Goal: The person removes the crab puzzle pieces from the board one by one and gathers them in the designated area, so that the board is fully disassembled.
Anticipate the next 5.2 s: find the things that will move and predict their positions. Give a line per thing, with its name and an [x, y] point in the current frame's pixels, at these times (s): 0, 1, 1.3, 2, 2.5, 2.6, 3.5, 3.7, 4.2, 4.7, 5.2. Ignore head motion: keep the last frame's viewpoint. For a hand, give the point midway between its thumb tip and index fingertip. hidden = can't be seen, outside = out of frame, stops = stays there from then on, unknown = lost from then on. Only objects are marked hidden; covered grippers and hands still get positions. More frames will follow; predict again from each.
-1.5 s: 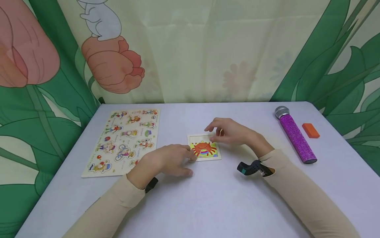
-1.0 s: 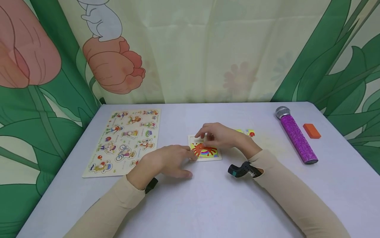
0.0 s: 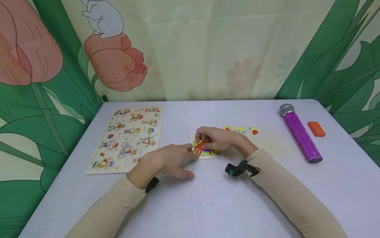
yellow puzzle piece with orange crab side: [197, 144] [197, 144] [199, 140] [215, 135] [225, 135] [228, 135] [233, 138] stops
right hand: [201, 145] [198, 146] [200, 142] [217, 137] [228, 136] [230, 136] [235, 139] stops

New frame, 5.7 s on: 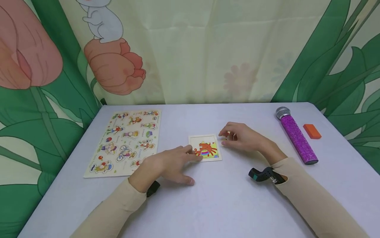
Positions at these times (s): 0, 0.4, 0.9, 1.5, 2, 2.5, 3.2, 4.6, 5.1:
orange crab body puzzle piece: [205, 147] [205, 147] [205, 147] [206, 144] [205, 145] [207, 141] [222, 138] [242, 144] [241, 143]
right hand: [223, 141] [213, 142] [208, 146] [207, 146] [205, 146] [210, 141] [225, 138] [244, 143] [243, 140]

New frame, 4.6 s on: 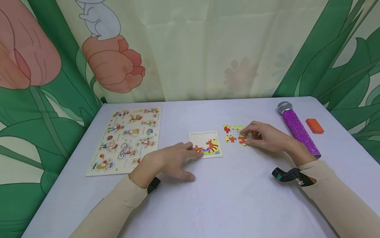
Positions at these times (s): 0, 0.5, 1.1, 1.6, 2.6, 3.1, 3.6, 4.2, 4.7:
yellow puzzle piece with orange crab side: [213, 143] [213, 143] [213, 143] [213, 143] [212, 144] [212, 142] [213, 141] [215, 137] [224, 133]
right hand: [245, 139] [244, 137] [232, 136] [219, 138] [211, 144] [212, 146] [213, 144] [214, 140] [222, 136]

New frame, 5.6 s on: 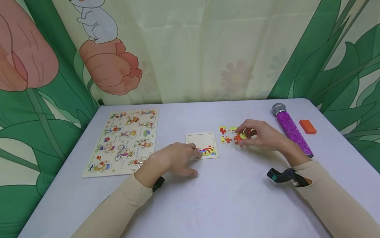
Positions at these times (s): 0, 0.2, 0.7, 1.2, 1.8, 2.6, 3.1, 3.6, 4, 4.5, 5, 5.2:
yellow puzzle piece with orange crab side: [240, 137] [243, 138] [249, 138] stops
left hand: [202, 168] [202, 168] [202, 167] [200, 155] [195, 147] [193, 151] [193, 149] [193, 146] stops
right hand: [239, 139] [242, 140] [249, 140] [251, 142] [246, 141] [222, 142] [206, 148] [199, 152] [195, 155] [197, 153] stops

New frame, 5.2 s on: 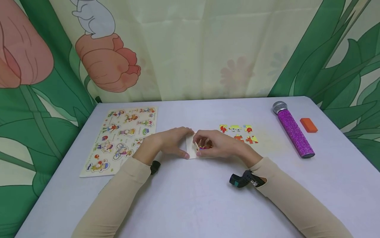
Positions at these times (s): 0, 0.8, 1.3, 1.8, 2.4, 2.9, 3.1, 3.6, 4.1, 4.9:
crab legs corner puzzle piece: [197, 147] [196, 149] [195, 150] [196, 147] [207, 137] [219, 136] [224, 138] [228, 140] [229, 145] [230, 149]
right hand: [198, 151] [197, 154] [196, 155] [197, 150] [205, 141] [217, 139] [224, 140] [231, 144] [231, 149] [231, 151]

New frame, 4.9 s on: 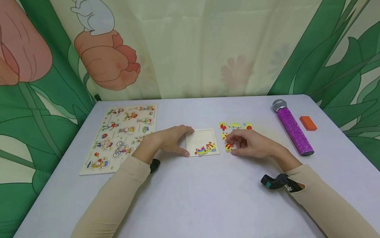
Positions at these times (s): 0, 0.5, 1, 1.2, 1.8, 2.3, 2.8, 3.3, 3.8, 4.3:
rainbow striped puzzle piece: [201, 151] [201, 151] [201, 151] [201, 151] [201, 151] [200, 151] [199, 149] [203, 142] [212, 140] [224, 134]
right hand: [231, 149] [228, 146] [219, 147] [216, 148] [205, 151] [203, 152] [203, 151] [206, 146] [214, 142] [225, 137]

